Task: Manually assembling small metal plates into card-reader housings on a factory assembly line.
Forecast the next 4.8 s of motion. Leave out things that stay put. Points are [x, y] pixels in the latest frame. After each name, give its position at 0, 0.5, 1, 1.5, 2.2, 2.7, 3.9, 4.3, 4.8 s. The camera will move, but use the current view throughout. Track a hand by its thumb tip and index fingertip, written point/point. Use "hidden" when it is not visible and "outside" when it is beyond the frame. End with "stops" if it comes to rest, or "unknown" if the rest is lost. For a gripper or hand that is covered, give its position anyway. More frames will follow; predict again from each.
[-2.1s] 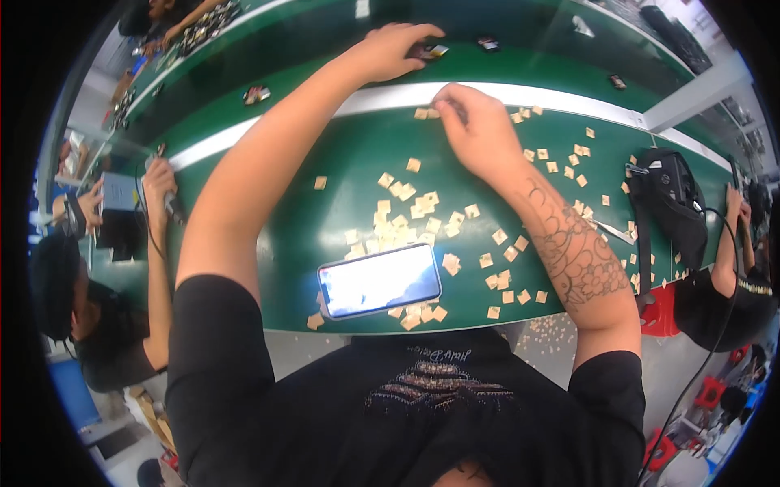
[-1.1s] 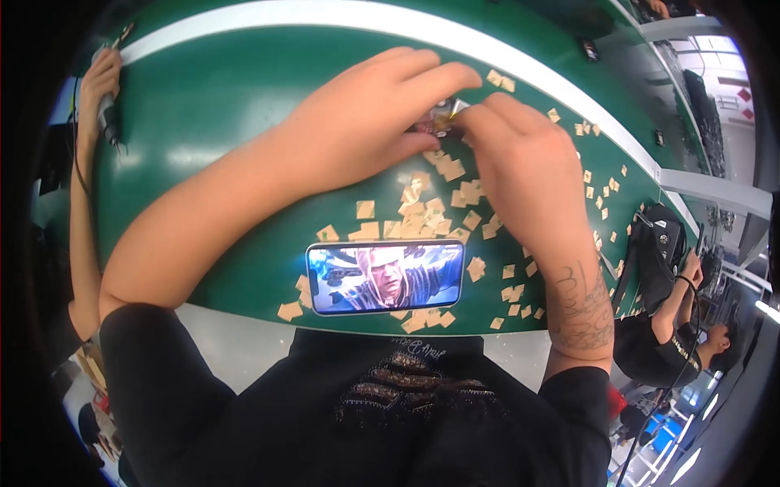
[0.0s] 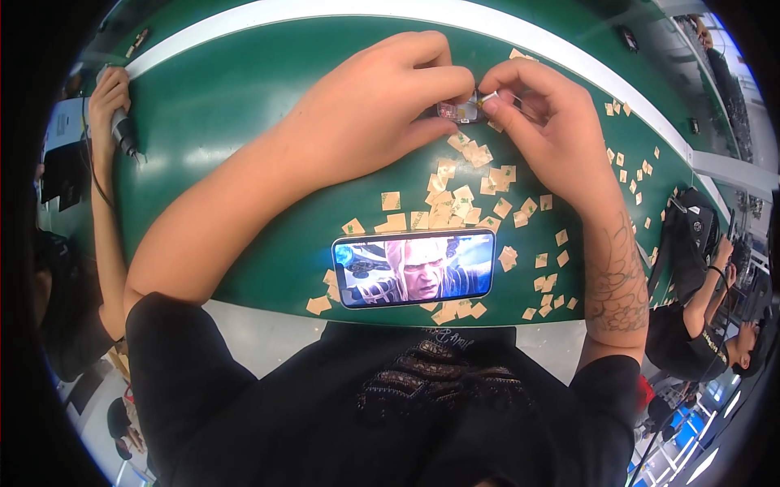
black housing with red circuit board: [458, 110] [468, 114] [458, 113] [455, 111] [476, 65] outside stops
black housing with red circuit board: outside outside outside outside outside hidden [450, 106] [449, 109] [449, 118]
metal tweezers: [512, 102] [518, 106] [513, 109] [504, 101] [527, 85] [541, 76] [478, 116] [482, 115] [540, 99]
left hand: [434, 123]/[451, 97] [436, 128]/[454, 107] [441, 125]/[459, 93] [443, 126]/[461, 87] [445, 69]/[452, 54] outside [435, 127]/[452, 78] [439, 130]/[450, 85] [427, 137]/[450, 82]
right hand: [486, 105]/[488, 89] [496, 113]/[488, 93] [478, 111]/[474, 90] [478, 102]/[472, 84] [496, 89]/[508, 64] [518, 74]/[516, 67] [497, 121]/[488, 106] [481, 118]/[478, 104] [513, 93]/[520, 89]

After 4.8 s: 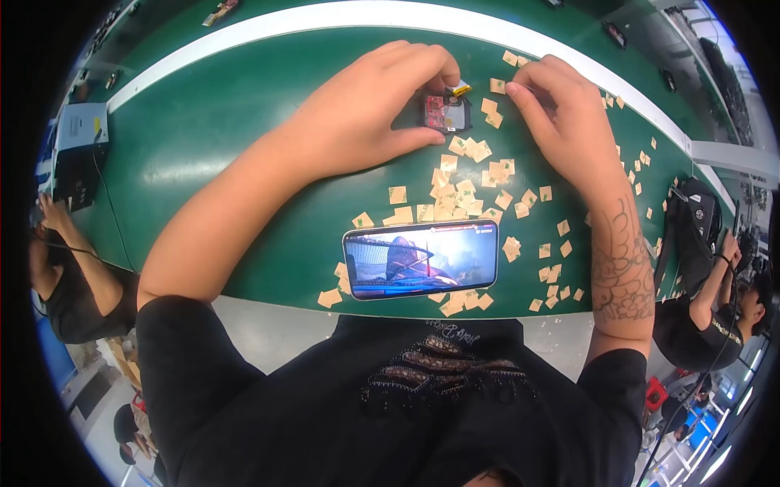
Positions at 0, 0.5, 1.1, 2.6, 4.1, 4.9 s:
black housing with red circuit board: [446, 112] [458, 123] [459, 125] [456, 125] [474, 123] outside
metal tweezers: [534, 95] [516, 104] [531, 112] [501, 125] [521, 113] [512, 94]
left hand: [429, 135]/[448, 82] [436, 140]/[460, 93] [427, 147]/[450, 127] [438, 147]/[455, 103] [446, 145]/[472, 100] outside
right hand: [508, 91]/[515, 87] [477, 110]/[477, 91] [492, 128]/[485, 113] [471, 130]/[468, 111] [470, 122]/[469, 108] [485, 97]/[493, 99]

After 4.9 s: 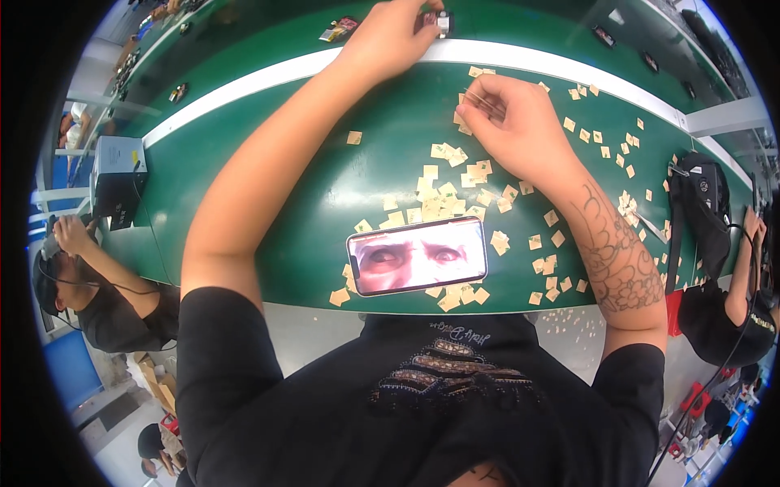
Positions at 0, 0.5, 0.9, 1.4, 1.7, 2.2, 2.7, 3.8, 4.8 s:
black housing with red circuit board: [340, 28] [379, 67] [413, 105] [391, 119] [390, 118] [388, 116] [395, 119] [394, 117] [412, 126]
metal tweezers: [485, 105] [488, 90] [467, 89] [458, 125] [456, 119] [454, 111] [441, 129] [474, 121] [482, 126]
left hand: [438, 27]/[436, 11] [351, 32]/[364, 9] [420, 119]/[442, 80] [402, 146]/[429, 82] [409, 141]/[446, 89] [408, 139]/[422, 76] [412, 146]/[437, 84] [407, 145]/[420, 81] [408, 156]/[419, 134]
right hand: [461, 112]/[470, 113] [470, 88]/[459, 82] [471, 93]/[454, 83] [463, 129]/[457, 118] [465, 131]/[452, 118] [460, 117]/[452, 105] [454, 134]/[447, 123] [458, 135]/[454, 118] [454, 137]/[445, 119]

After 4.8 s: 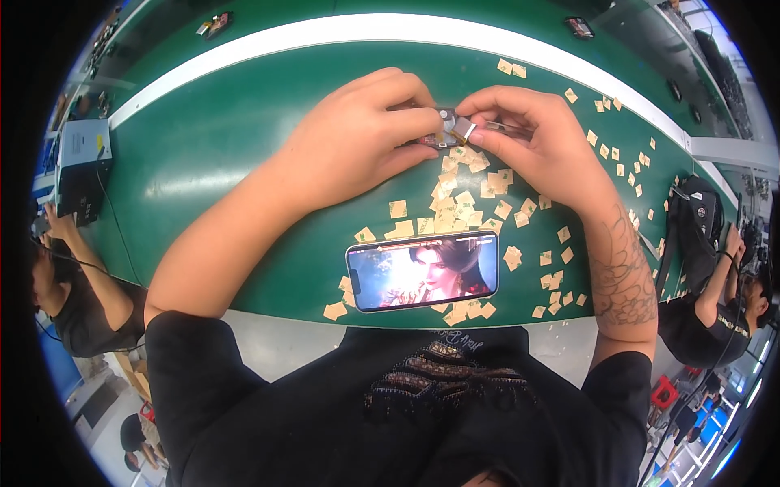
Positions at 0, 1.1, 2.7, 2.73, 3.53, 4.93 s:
black housing with red circuit board: [446, 128] [440, 142] [449, 142] [452, 141] outside [542, 19]
metal tweezers: [507, 128] [499, 138] hidden hidden [483, 109] [487, 104]
left hand: [417, 151]/[435, 129] [427, 159]/[442, 122] [437, 158]/[455, 111] [438, 158]/[460, 110] [399, 12]/outside [378, 154]/[416, 67]
right hand: [474, 136]/[464, 114] [461, 144]/[462, 122] [468, 136]/[469, 116] [465, 143]/[466, 121] [470, 113]/[467, 105] [496, 113]/[485, 100]

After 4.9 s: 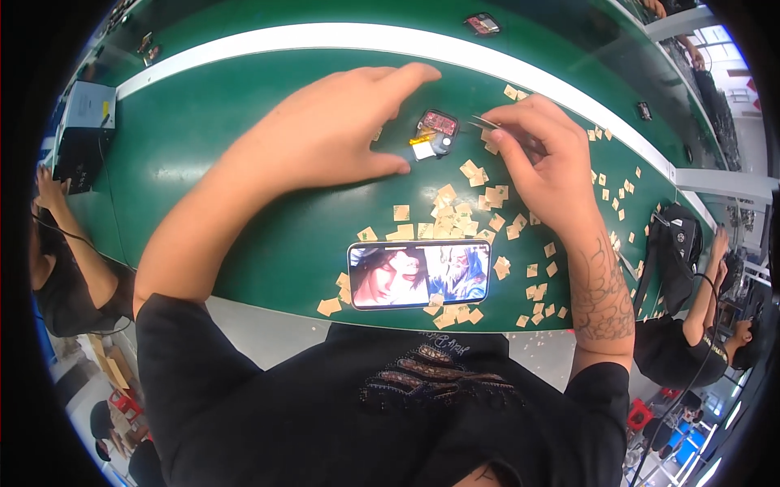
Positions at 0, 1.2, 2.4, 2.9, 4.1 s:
black housing with red circuit board: [435, 131] [445, 160] [440, 157] [446, 155] [438, 149]
metal tweezers: [490, 124] hidden [493, 145] [489, 148] [473, 151]
left hand: [383, 161]/[428, 83] [428, 168]/[471, 125] [419, 171]/[438, 149] [426, 171]/[438, 154] [426, 170]/[444, 129]
right hand: [497, 133]/[489, 121] [472, 159]/[468, 152] [463, 155]/[466, 141] [471, 156]/[461, 137] [461, 151]/[455, 142]

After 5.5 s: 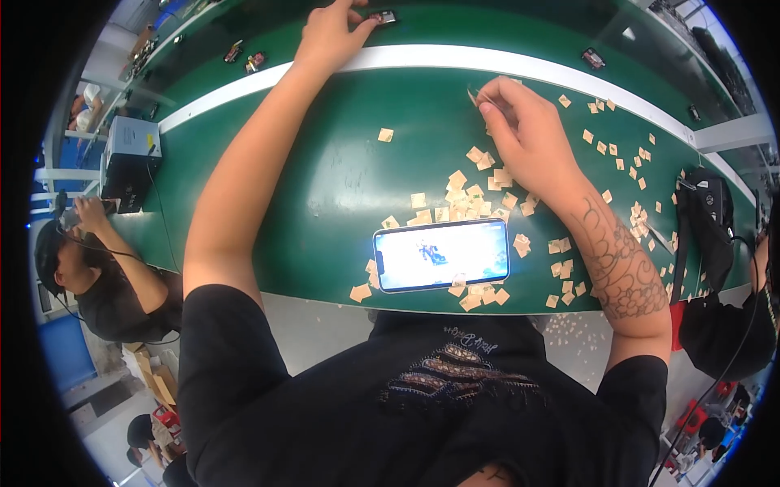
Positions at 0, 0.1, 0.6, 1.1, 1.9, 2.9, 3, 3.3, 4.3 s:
black housing with red circuit board: [256, 61] [256, 61] [280, 57] [304, 54] [416, 121] [425, 124] [425, 124] [433, 134] [441, 135]
metal tweezers: [480, 102] [493, 105] hidden hidden [468, 132] [489, 121] [491, 123] [494, 126] [507, 140]
left hand: [365, 25]/[358, 5] [336, 23]/[328, 1] [279, 50]/[272, 30] [320, 59]/[325, 28] [430, 160]/[449, 116] [432, 163]/[442, 120] [428, 161]/[443, 123] [429, 162]/[444, 148] [426, 165]/[444, 143]
right hand: [485, 110]/[482, 98] [488, 109]/[483, 103] [474, 122]/[482, 122] [487, 110]/[474, 104] [480, 136]/[477, 125] [494, 124]/[482, 114] [497, 122]/[499, 118] [494, 117]/[508, 116] [481, 148]/[474, 136]

